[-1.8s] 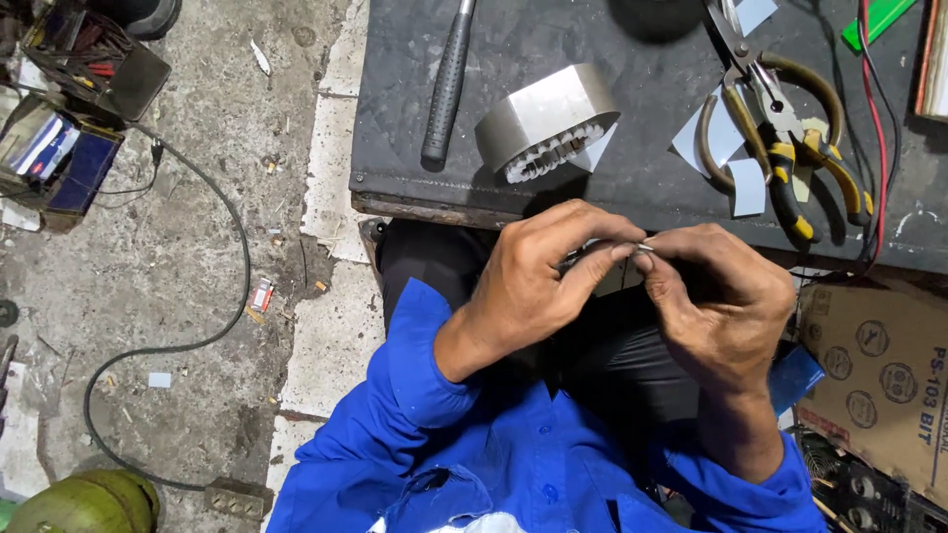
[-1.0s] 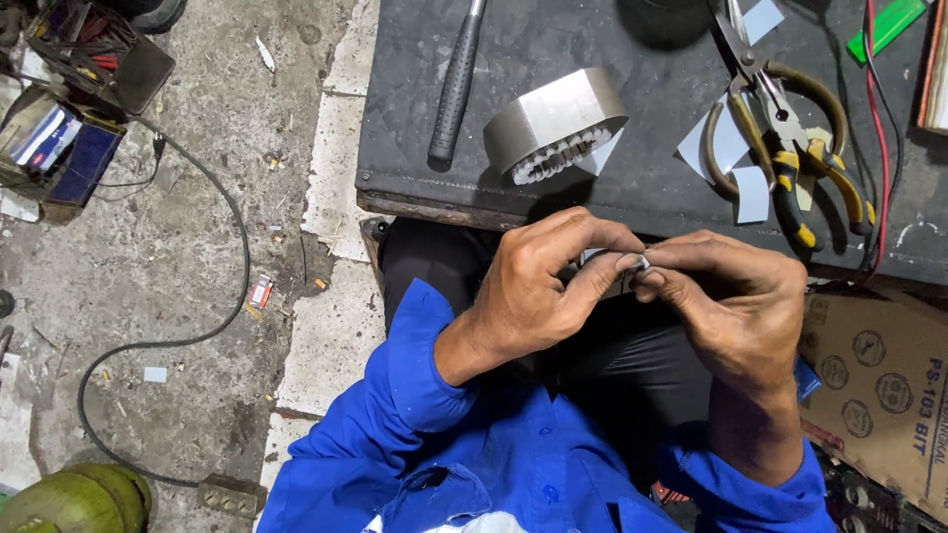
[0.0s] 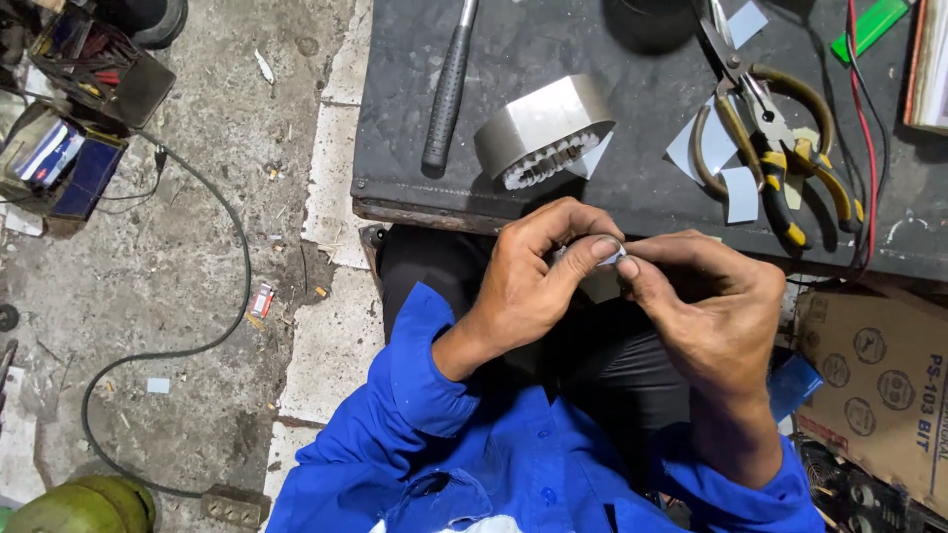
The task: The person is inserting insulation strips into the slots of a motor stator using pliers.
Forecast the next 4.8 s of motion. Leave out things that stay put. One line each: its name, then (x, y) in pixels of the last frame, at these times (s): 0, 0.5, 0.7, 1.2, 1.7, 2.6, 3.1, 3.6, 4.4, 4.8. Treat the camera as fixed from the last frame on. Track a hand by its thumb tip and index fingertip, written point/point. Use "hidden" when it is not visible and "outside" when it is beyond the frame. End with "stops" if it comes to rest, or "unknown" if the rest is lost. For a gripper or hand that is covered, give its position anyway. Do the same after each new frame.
yellow and black needle-nose pliers: (782, 148) (782, 148) (782, 148) (782, 148) (792, 146) (689, 265) (681, 271) (685, 270) (651, 288) (643, 287)
pale blue-white insulation strip: (610, 256) (617, 250) (620, 254) (597, 245) (550, 224) (563, 233) (562, 233) (571, 232) (577, 235) (589, 225)
left hand: (611, 241)/(615, 242) (616, 237)/(619, 236) (621, 243)/(623, 248) (627, 246)/(626, 237) (577, 234)/(581, 226) (590, 242)/(593, 238) (590, 239)/(594, 235) (601, 253)/(600, 248) (608, 251)/(593, 262) (613, 236)/(611, 255)
right hand: (621, 259)/(627, 255) (628, 260)/(630, 245) (629, 261)/(632, 256) (661, 246)/(662, 240) (784, 203)/(822, 148) (724, 254)/(679, 215) (711, 266)/(677, 243) (707, 263)/(675, 236) (664, 288)/(640, 255) (637, 283)/(631, 247)

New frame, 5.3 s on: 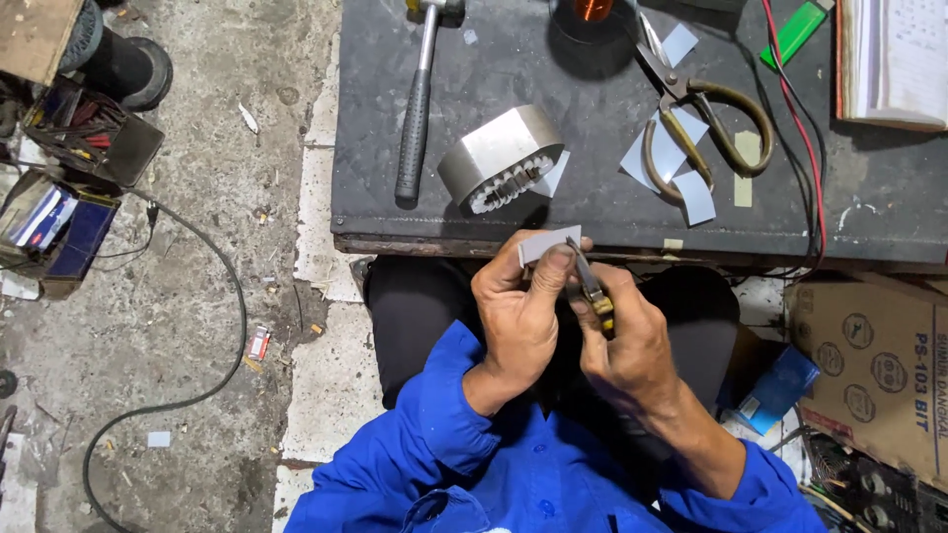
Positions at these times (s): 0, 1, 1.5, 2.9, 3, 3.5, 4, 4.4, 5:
yellow and black needle-nose pliers: (597, 296) (668, 299) (674, 277) (655, 269) (652, 269) (644, 281) (634, 288) (644, 287) (641, 281)
pale blue-white insulation strip: (550, 243) (600, 278) (592, 281) (538, 239) (535, 239) (534, 247) (545, 252) (552, 253) (559, 242)
left hand: (571, 246)/(580, 252) (593, 272)/(604, 269) (610, 300)/(601, 281) (561, 250)/(565, 244) (560, 250)/(564, 244) (564, 257)/(562, 254) (571, 271)/(572, 258) stops
right hand: (573, 295)/(579, 270) (618, 280)/(634, 260) (617, 287)/(633, 259) (671, 266)/(636, 227) (672, 266)/(634, 228) (662, 286)/(634, 256) (668, 301)/(626, 264) (656, 286)/(640, 264) (636, 288)/(632, 260)

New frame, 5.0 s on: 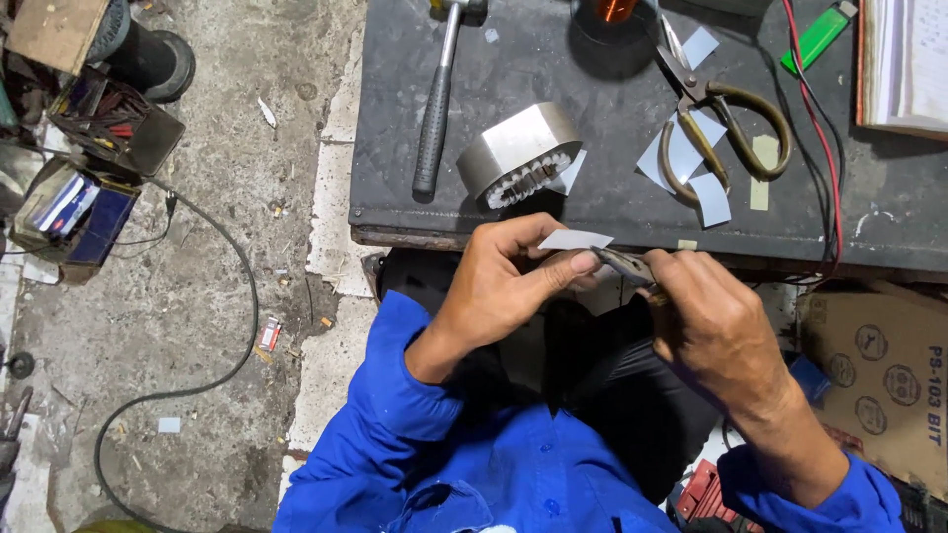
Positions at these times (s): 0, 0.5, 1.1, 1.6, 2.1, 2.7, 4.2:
yellow and black needle-nose pliers: (656, 280) (641, 285) (616, 284) (607, 286) (763, 127) stops
pale blue-white insulation strip: (575, 240) (576, 233) (569, 215) (561, 217) (555, 220) (593, 253) (589, 242)
left hand: (589, 261)/(585, 261) (595, 249)/(584, 256) (578, 223)/(590, 237) (577, 226)/(588, 223) (557, 233)/(573, 247) (574, 260)/(564, 277) (584, 252)/(575, 251)
right hand: (649, 288)/(647, 260) (657, 305)/(631, 262) (604, 287)/(608, 263) (581, 289)/(589, 273) (729, 142)/(781, 108) (631, 268)/(614, 266) (583, 262)/(606, 242)

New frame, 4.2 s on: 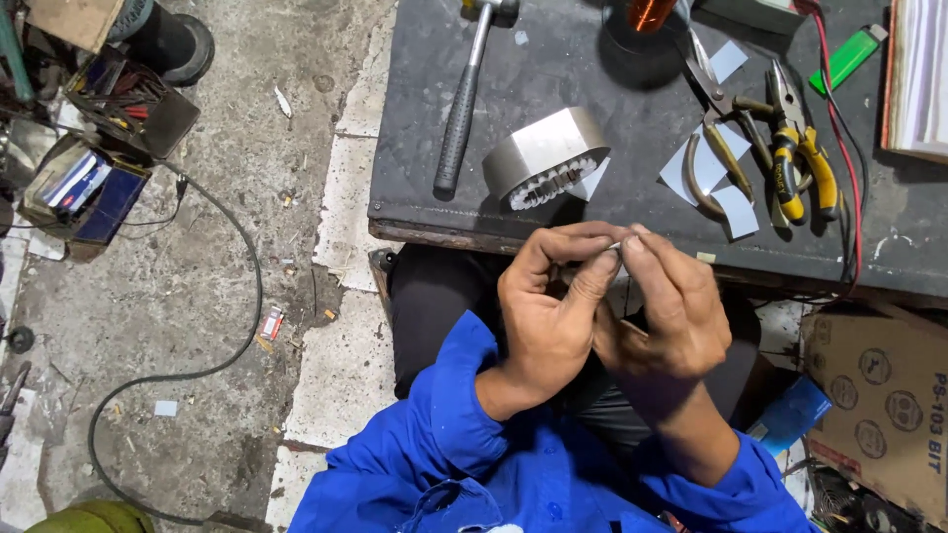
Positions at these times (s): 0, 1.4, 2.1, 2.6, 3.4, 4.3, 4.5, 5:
pale blue-white insulation strip: (615, 247) (587, 276) (589, 266) (592, 212) (590, 176) (590, 172) (597, 184) (591, 177)
steel motor stator: (545, 158) (545, 158) (545, 158) (545, 158) (573, 130) stops
left hand: (608, 257)/(599, 255) (586, 281)/(567, 266) (580, 253)/(558, 252) (535, 192)/(501, 107) (602, 96)/(568, 96) (612, 93)/(572, 99) (622, 97)/(574, 111) (625, 97)/(564, 118)
right hand: (606, 267)/(632, 248) (576, 297)/(595, 233) (588, 268)/(595, 250) (603, 216)/(602, 213) (593, 172)/(595, 166) (588, 172)/(594, 188) (577, 198)/(599, 183) (600, 187)/(603, 181)

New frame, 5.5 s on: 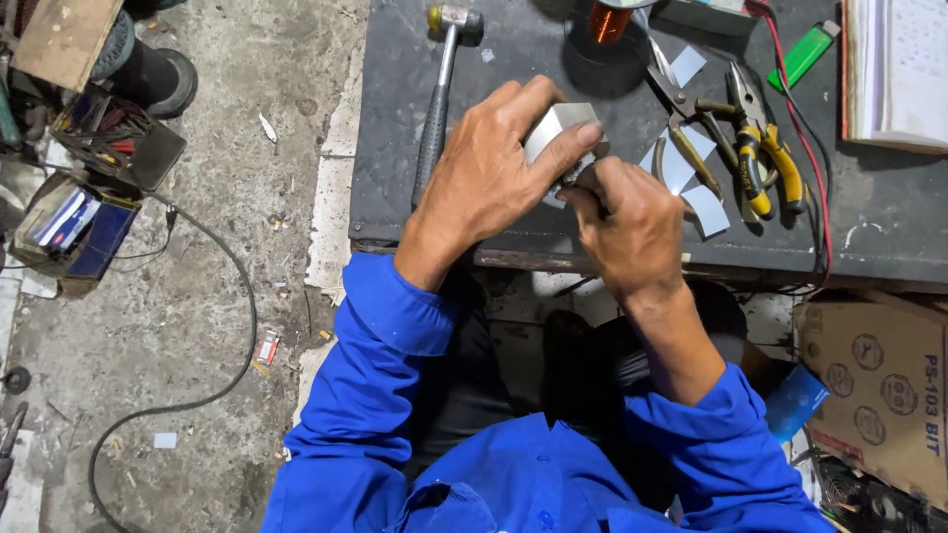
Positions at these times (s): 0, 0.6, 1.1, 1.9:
left hand: (590, 131)/(541, 139) (586, 125)/(564, 140) (581, 127)/(544, 146) (591, 98)/(513, 145)
right hand: (564, 182)/(594, 203) (577, 183)/(605, 178) (600, 186)/(606, 168) (703, 213)/(731, 193)

